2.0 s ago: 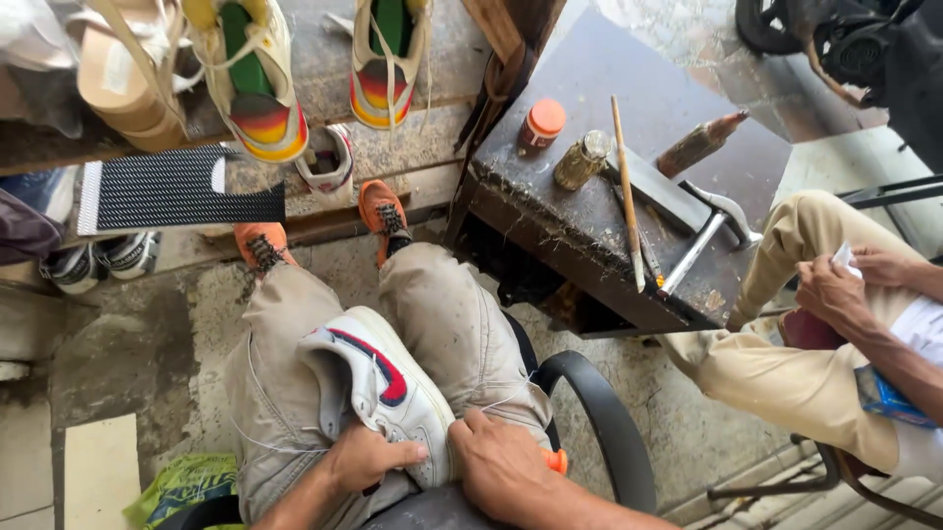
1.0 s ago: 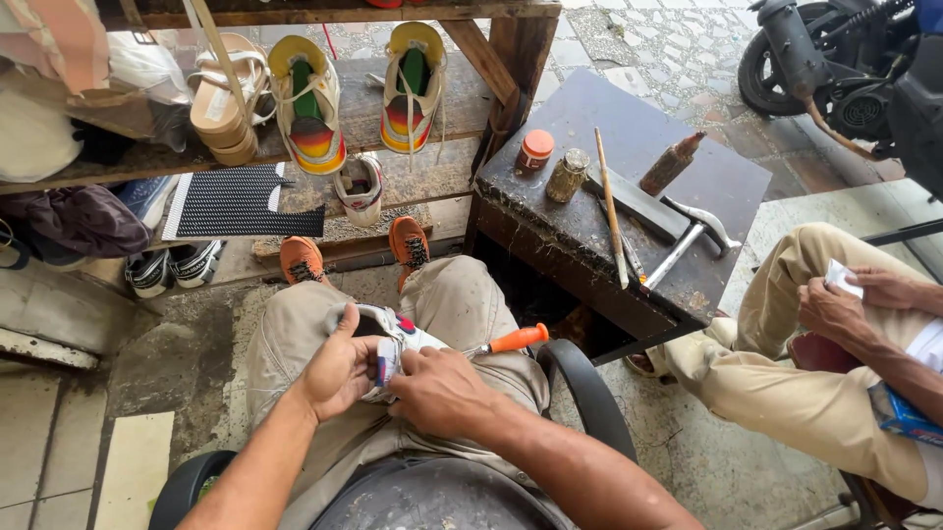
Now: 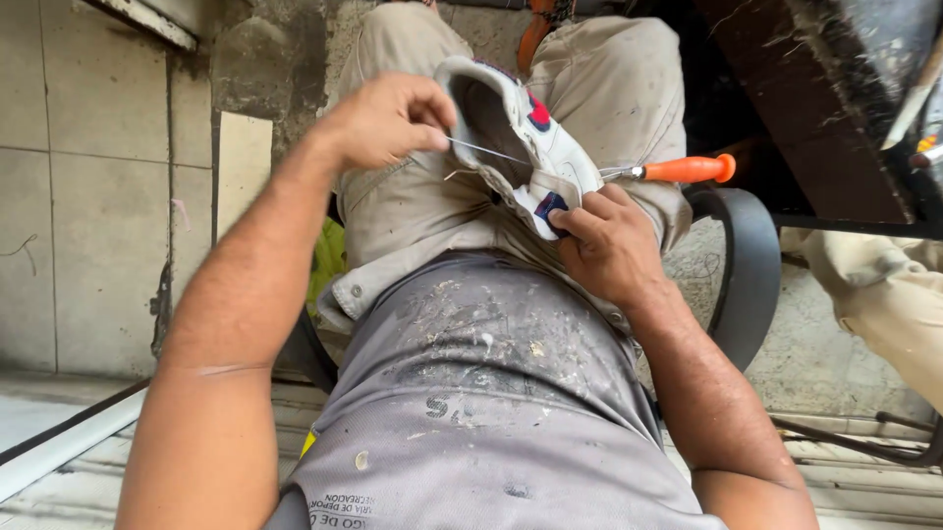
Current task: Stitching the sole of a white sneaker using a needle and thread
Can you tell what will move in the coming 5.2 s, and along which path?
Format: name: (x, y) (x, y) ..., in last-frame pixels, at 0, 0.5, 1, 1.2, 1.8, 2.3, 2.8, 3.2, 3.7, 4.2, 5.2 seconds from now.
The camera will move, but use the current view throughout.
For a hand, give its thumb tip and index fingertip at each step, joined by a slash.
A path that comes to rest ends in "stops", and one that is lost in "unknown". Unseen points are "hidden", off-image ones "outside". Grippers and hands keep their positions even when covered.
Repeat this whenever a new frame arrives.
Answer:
orange-handled stitching awl: (675, 171) (675, 171) (701, 172) (723, 188) (714, 238) (698, 243) (707, 314) (706, 384) (644, 269) hidden hidden
white thread: (486, 150) (462, 129) (380, 134) (380, 134) (380, 134) (380, 134) (584, 219) (623, 215) (615, 206) (597, 265) (665, 221)
left hand: (443, 144)/(452, 126) (394, 97)/(395, 61) (567, 175)/(557, 186) (542, 172)/(557, 161) (560, 184)/(561, 172) (547, 168)/(519, 148) (554, 169)/(526, 179) (541, 172)/(513, 186) (539, 171)/(511, 177) (533, 173)/(518, 177) (477, 188)/(472, 153)
right hand: (566, 231)/(556, 221) (559, 229)/(554, 220) (591, 194)/(602, 174) (602, 188)/(614, 190) (606, 200)/(614, 217) (580, 200)/(586, 199) (614, 242)/(613, 261) (623, 317)/(634, 281) (661, 205)/(685, 198) (629, 359)/(631, 331) unknown

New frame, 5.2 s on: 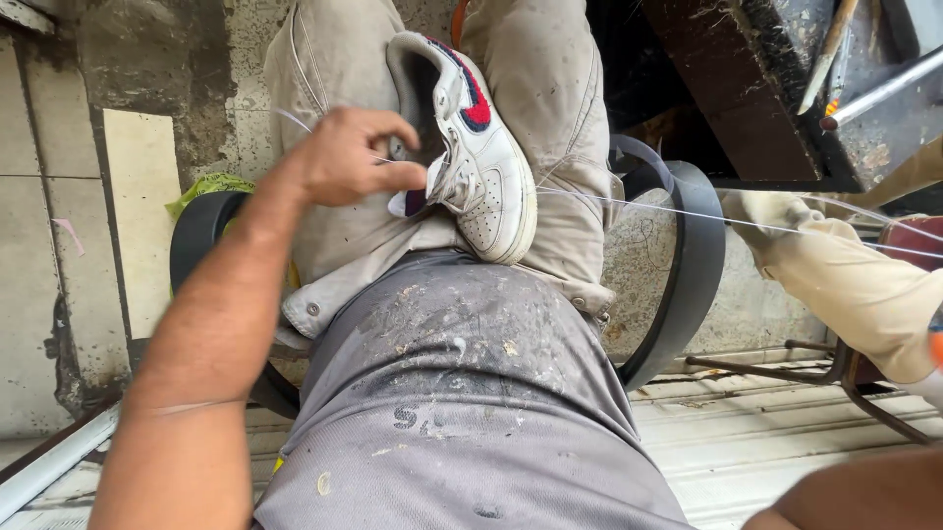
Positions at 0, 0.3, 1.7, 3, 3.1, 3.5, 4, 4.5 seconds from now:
orange-handled stitching awl: hidden hidden (606, 289) (615, 272) (618, 263) (610, 240) (603, 247) (599, 251)
white thread: (619, 203) (608, 207) (569, 193) (581, 201) stops
left hand: (425, 185)/(413, 145) (224, 113)/(211, 141) (353, 85)/(364, 59) (506, 208)/(517, 158) (498, 209)/(514, 171) (496, 209)/(514, 183) (505, 207)/(515, 168) (501, 208)/(504, 161)

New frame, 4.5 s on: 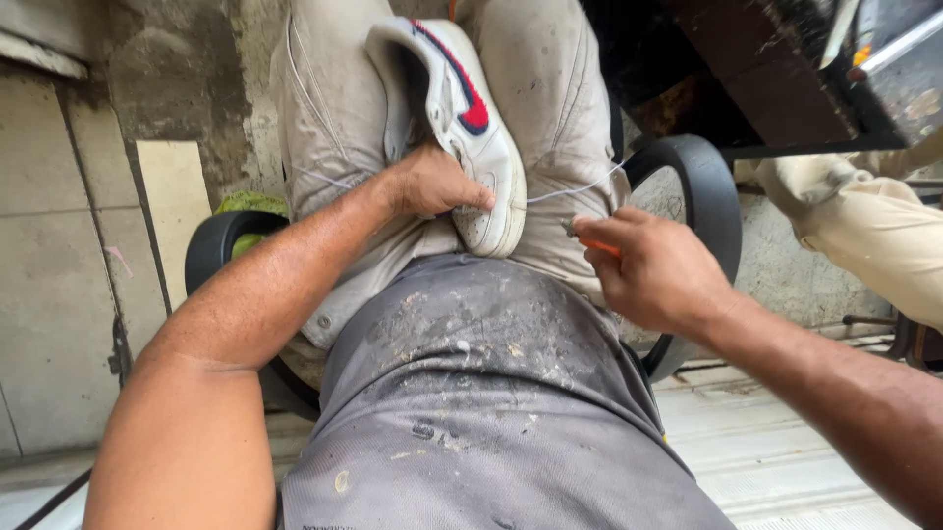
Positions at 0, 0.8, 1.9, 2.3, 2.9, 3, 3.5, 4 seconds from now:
orange-handled stitching awl: (595, 240) (589, 233) (584, 220) (586, 226) (588, 226) (583, 217) (567, 218) (633, 198)
left hand: (498, 203)/(499, 155) (491, 196)/(497, 177) (489, 192)/(496, 174) (488, 193)/(495, 174) (489, 196)/(496, 178) (489, 194)/(496, 174) (489, 198)/(496, 176) (509, 176)/(500, 147)
right hand: (588, 254)/(571, 238) (594, 249)/(573, 228) (597, 245)/(573, 217) (593, 244)/(572, 216) (590, 241)/(568, 222) (604, 245)/(568, 213) (586, 247)/(553, 210) (549, 183)/(547, 186)

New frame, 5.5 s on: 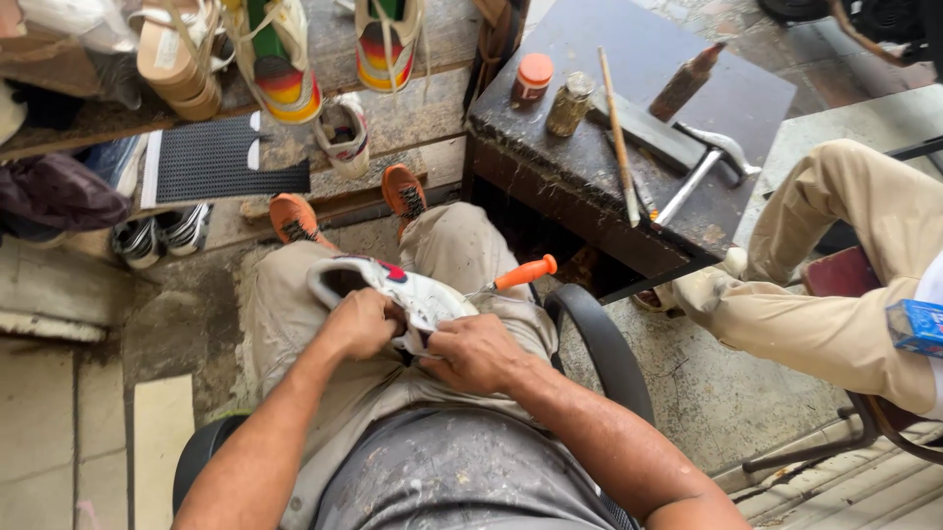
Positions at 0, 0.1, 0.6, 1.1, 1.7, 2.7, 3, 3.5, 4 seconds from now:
white sneaker with red swoosh: (401, 300) (400, 305) (382, 312) (383, 313) (385, 327) stops
orange-handled stitching awl: (519, 275) (519, 275) (519, 275) (519, 275) (565, 311) (567, 319) (599, 398) (538, 421) (507, 390)
white thread: hidden hidden (303, 320) (278, 358) (285, 359) (285, 359) (463, 365) (462, 357) (453, 344)
left hand: (395, 325)/(406, 323) (380, 315)/(388, 306) (221, 330)/(207, 300) (423, 331)/(418, 341) (418, 328)/(427, 309) (413, 329)/(405, 341) (412, 331)/(408, 332) stops
right hand: (424, 364)/(444, 356) (432, 367)/(448, 357) (423, 369)/(436, 362) (406, 398)/(413, 393) (470, 329)/(484, 334) (464, 351)/(488, 339) (496, 374)/(507, 382) (487, 375)/(489, 345) (468, 343)/(475, 328)

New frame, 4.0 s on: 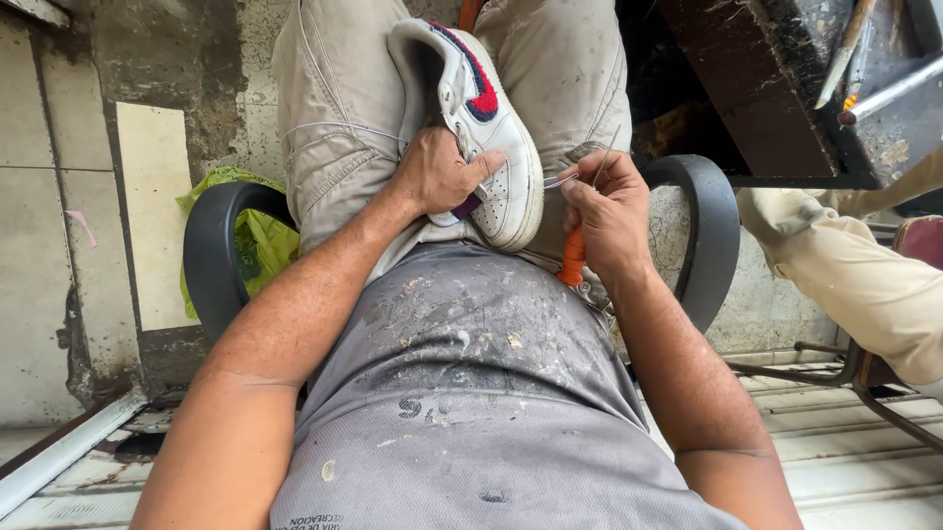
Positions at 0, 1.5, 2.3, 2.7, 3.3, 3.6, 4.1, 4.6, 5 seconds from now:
orange-handled stitching awl: (573, 247) (712, 305) (780, 325) hidden hidden hidden (622, 287) stops
white thread: (557, 181) (573, 228) (645, 216) (641, 205) (273, 127) (253, 105) (596, 194) stops
left hand: (502, 149)/(487, 135) (507, 149)/(474, 160) (411, 170)/(394, 156) (138, 64)/(121, 93) outside/(45, 34) (66, 40)/(53, 27) (464, 118)/(474, 117) (487, 218)/(512, 179) (495, 224)/(515, 187)
right hand: (565, 184)/(582, 169) (606, 333)/(598, 310) (763, 295)/(821, 248) (819, 313)/(885, 272) (509, 219)/(559, 209) (531, 225)/(567, 184) (607, 306)/(624, 261) (612, 300)/(612, 261) (619, 295)/(614, 257)

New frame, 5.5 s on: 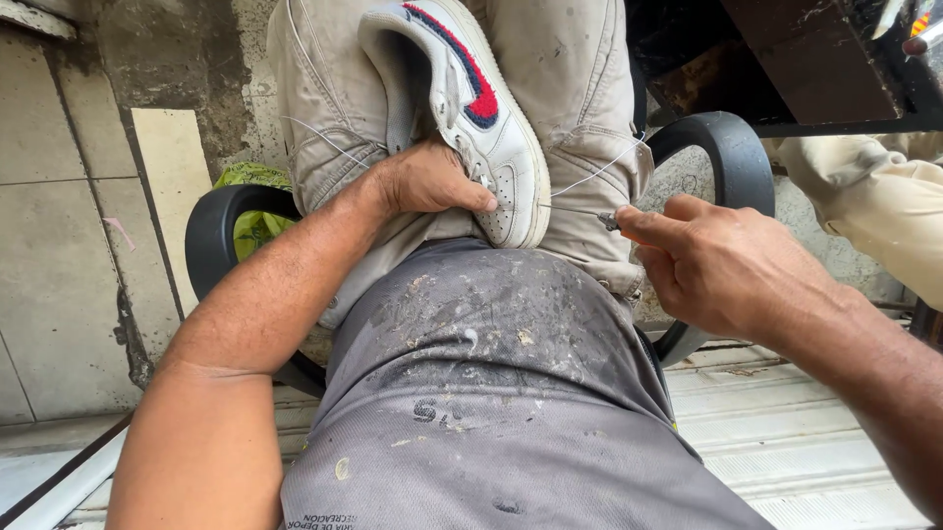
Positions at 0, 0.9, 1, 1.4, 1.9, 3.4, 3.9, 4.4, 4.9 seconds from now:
white sneaker with red swoosh: (471, 125) (466, 123) (464, 122) (464, 119) (459, 114) (444, 110) (445, 83) (471, 59) (458, 75)
orange-handled stitching awl: (628, 225) (606, 234) (613, 242) (603, 236) (600, 232) (676, 236) (699, 111) (655, 83) (655, 83)
white thread: (591, 174) (591, 174) (591, 174) (591, 174) (591, 174) (591, 174) (536, 149) (467, 119) (379, 80)
left hand: (493, 208)/(513, 186) (493, 207)/(510, 195) (499, 213)/(513, 188) (512, 197)/(514, 161) (503, 193)/(496, 153) (472, 180)/(499, 143) (485, 110)/(498, 110) (403, 9)/(448, 45) (269, 60)/(259, 11)
right hand: (648, 249)/(618, 217) (625, 267)/(592, 223) (619, 263)/(594, 232) (617, 262)/(589, 238) (605, 259)/(584, 235) (545, 193)/(568, 191) (594, 89)/(590, 115) (486, 157)/(507, 140) (507, 178)/(513, 152)

